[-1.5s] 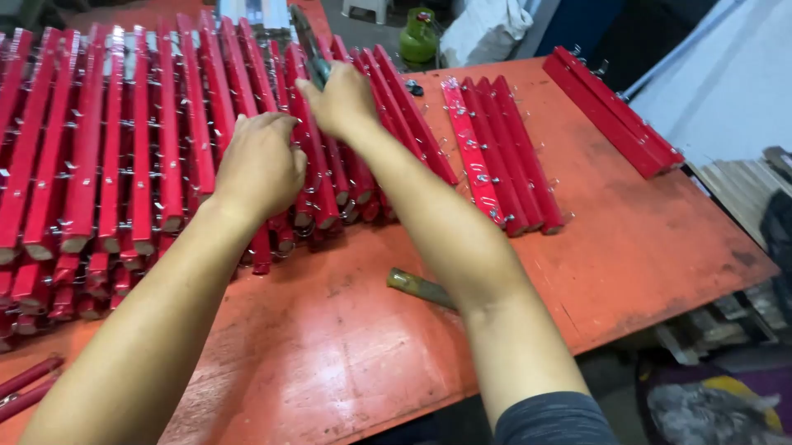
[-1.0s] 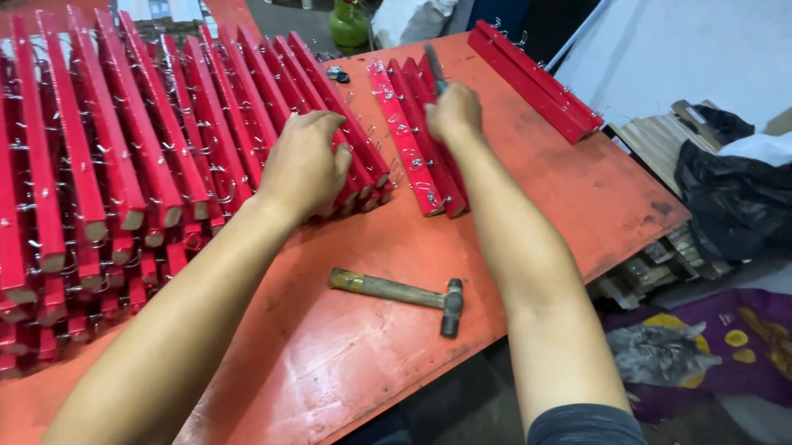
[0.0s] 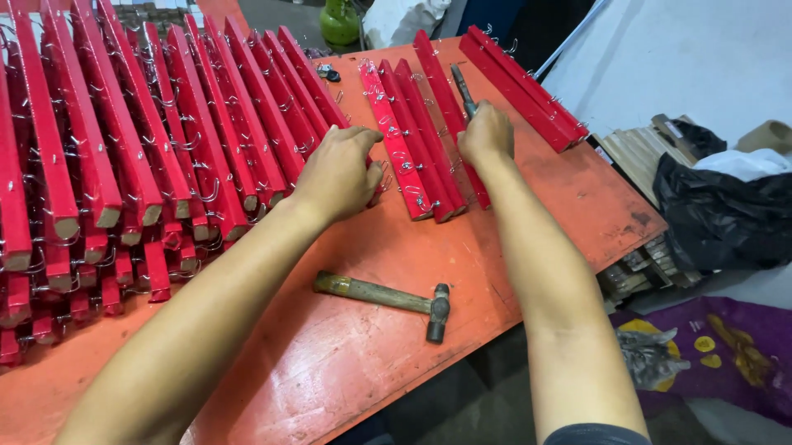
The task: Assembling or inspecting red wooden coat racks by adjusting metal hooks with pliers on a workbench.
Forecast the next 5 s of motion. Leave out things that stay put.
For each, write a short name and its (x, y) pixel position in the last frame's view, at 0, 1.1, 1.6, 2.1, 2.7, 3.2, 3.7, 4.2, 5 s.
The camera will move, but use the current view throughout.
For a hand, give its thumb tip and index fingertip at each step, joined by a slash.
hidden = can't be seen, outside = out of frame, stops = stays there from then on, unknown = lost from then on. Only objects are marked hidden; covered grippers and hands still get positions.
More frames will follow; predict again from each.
pliers with teal handles: (467, 96) (384, 16) (247, 98) (157, 176) (77, 241) (55, 246) (66, 254) (90, 246) (92, 255)
red wooden coat rack with hooks: (450, 117) outside outside outside hidden hidden hidden hidden hidden
left hand: (377, 166)/(382, 139) (197, 56)/(208, 87) (205, 255)/(175, 251) outside outside outside outside outside outside
right hand: (465, 136)/(474, 122) (348, 15)/(373, 36) (165, 118)/(206, 113) (89, 227)/(102, 221) (17, 306)/(35, 292) (6, 321)/(30, 291) (47, 300)/(84, 292) (77, 233)/(90, 243) (55, 226)/(117, 267)

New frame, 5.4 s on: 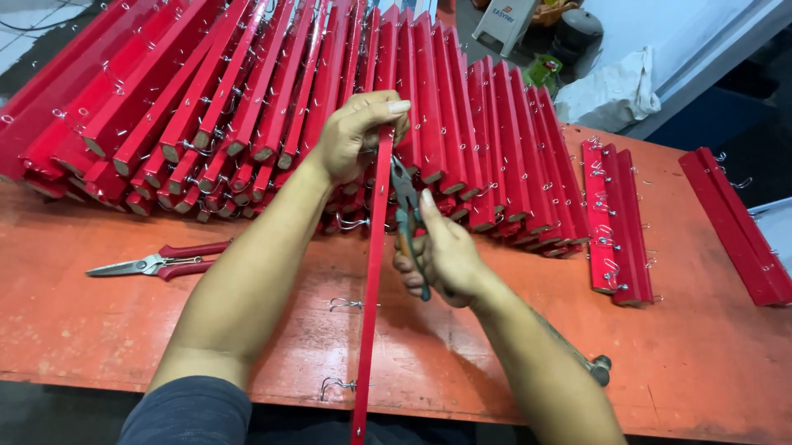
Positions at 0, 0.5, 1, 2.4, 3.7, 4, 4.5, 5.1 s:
pliers with teal handles: (407, 213) (414, 226) (421, 230) (461, 275) (399, 300) (396, 302) (401, 304) (423, 340)
red wooden coat rack with hooks: (372, 274) (382, 278) (388, 274) (390, 287) (374, 293) (372, 296) (363, 298) (370, 301)
left hand: (404, 103)/(399, 127) (398, 73)/(416, 120) (396, 140)/(411, 128) (410, 202)/(435, 166) (361, 163)/(395, 173) (353, 228)/(389, 222) (379, 261)/(384, 235) (390, 274)/(392, 240)
right hand: (420, 198)/(395, 242) (388, 245)/(382, 236) (393, 243)/(394, 229) (469, 277)/(447, 288) (371, 332)/(377, 310) (365, 328)/(370, 306) (388, 321)/(384, 315) (434, 341)/(408, 350)

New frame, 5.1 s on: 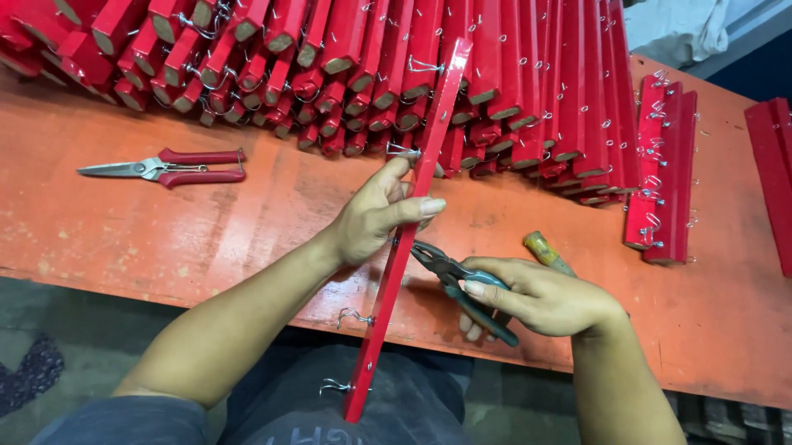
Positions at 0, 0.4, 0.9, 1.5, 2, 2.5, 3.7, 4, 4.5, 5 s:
pliers with teal handles: (460, 283) (452, 282) (412, 281) (418, 258) (496, 175) (556, 147) (533, 120) (522, 105) (528, 101) (526, 126)
red wooden coat rack with hooks: (406, 235) (397, 230) (388, 212) (394, 182) (442, 153) (493, 151) (501, 111) (489, 102) (484, 125) (494, 121)
left hand: (434, 207)/(437, 167) (423, 198)/(427, 157) (409, 173)/(414, 155) (417, 113)/(405, 126) (440, 36)/(444, 63) (468, 51)/(466, 66) (536, 124)/(528, 4) (512, 133)/(508, 39) (529, 139)/(537, 83) (527, 134)/(558, 71)
right hand: (474, 286)/(441, 292) (459, 273)/(439, 298) (426, 261)/(416, 324) (424, 247)/(403, 279) (429, 208)/(467, 153) (555, 144)/(522, 134) (464, 135)/(496, 122) (440, 153)/(460, 91) (453, 182)/(473, 94) (448, 178)/(468, 111)

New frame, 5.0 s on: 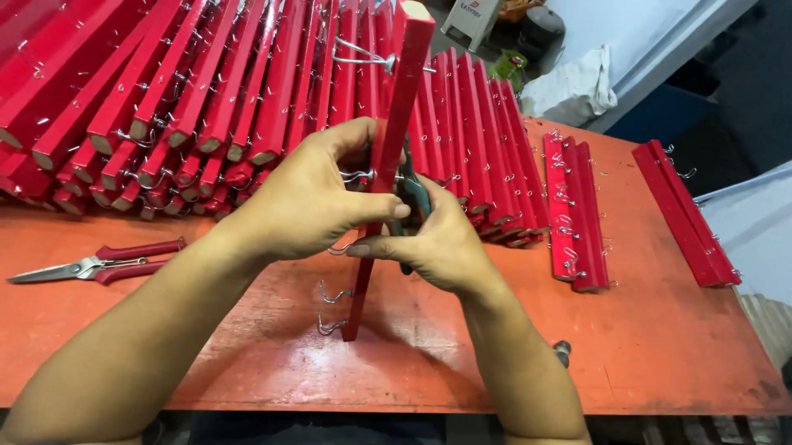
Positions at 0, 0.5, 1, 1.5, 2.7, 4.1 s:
pliers with teal handles: (410, 198) (417, 204) (385, 197) (356, 224) (401, 224) (407, 72)
red wooden coat rack with hooks: (379, 198) (329, 190) (316, 190) (314, 190) (375, 196) (305, 173)
left hand: (401, 206)/(414, 158) (356, 196)/(351, 146) (347, 197)/(339, 149) (347, 193)/(339, 146) (365, 18)/(383, 44) (330, 56)/outside
right hand: (350, 248)/(365, 191) (423, 228)/(419, 219) (391, 197)/(426, 244) (342, 227)/(350, 254) (353, 248)/(367, 230) (401, 83)/(388, 60)

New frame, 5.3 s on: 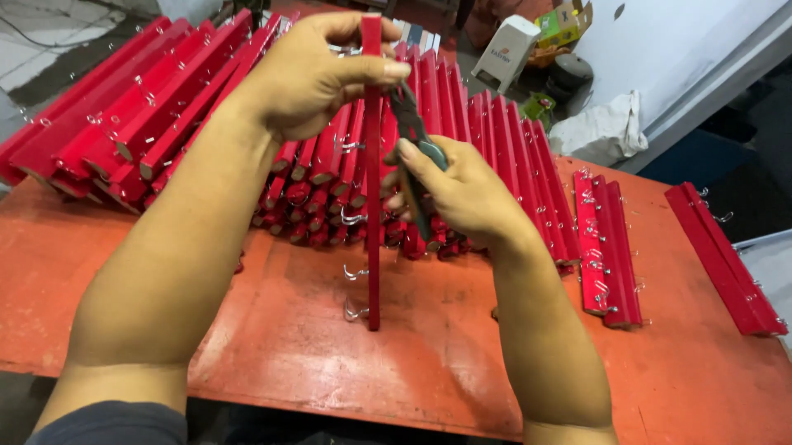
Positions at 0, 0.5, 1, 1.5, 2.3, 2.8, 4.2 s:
pliers with teal handles: (415, 151) (460, 244) (529, 232) (570, 155) (496, 119) (537, 125) (678, 220)
red wooden coat rack with hooks: (374, 179) (448, 212) (508, 215) (540, 164) (493, 147) (516, 164) hidden
red wooden coat rack with hooks: (625, 251) (625, 251) (625, 251) (625, 251) (625, 251) (625, 251) (660, 216)
left hand: (401, 71)/(399, 38) (488, 50)/(481, 47) (531, 126)/(499, 75) (528, 180)/(515, 151) (482, 194)/(487, 163) (502, 179)/(499, 157) (619, 264)/(629, 246)
right hand: (403, 146)/(394, 166) (441, 269)/(449, 261) (504, 242)/(501, 237) (532, 164)/(540, 167) (472, 131)/(492, 136) (517, 129)/(525, 141) (662, 243)/(674, 237)

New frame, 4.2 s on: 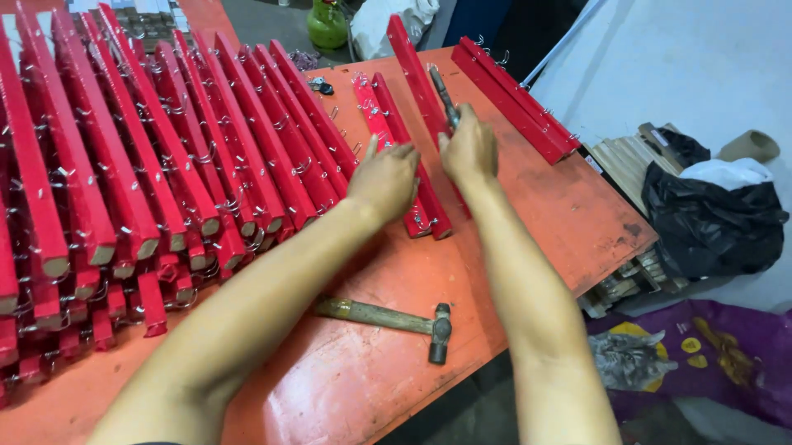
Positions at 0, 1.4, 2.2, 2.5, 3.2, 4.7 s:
pliers with teal handles: (447, 104) (232, 216) (82, 403) (83, 392) (132, 340) (165, 357)
red wooden coat rack with hooks: (428, 109) (158, 294) outside outside outside outside
left hand: (418, 181)/(419, 156) (185, 369)/(133, 365) outside outside outside outside
right hand: (445, 136)/(453, 124) (149, 228)/(189, 222) outside/(58, 426) outside/(71, 422) (127, 358)/(138, 342) (132, 400)/(143, 366)

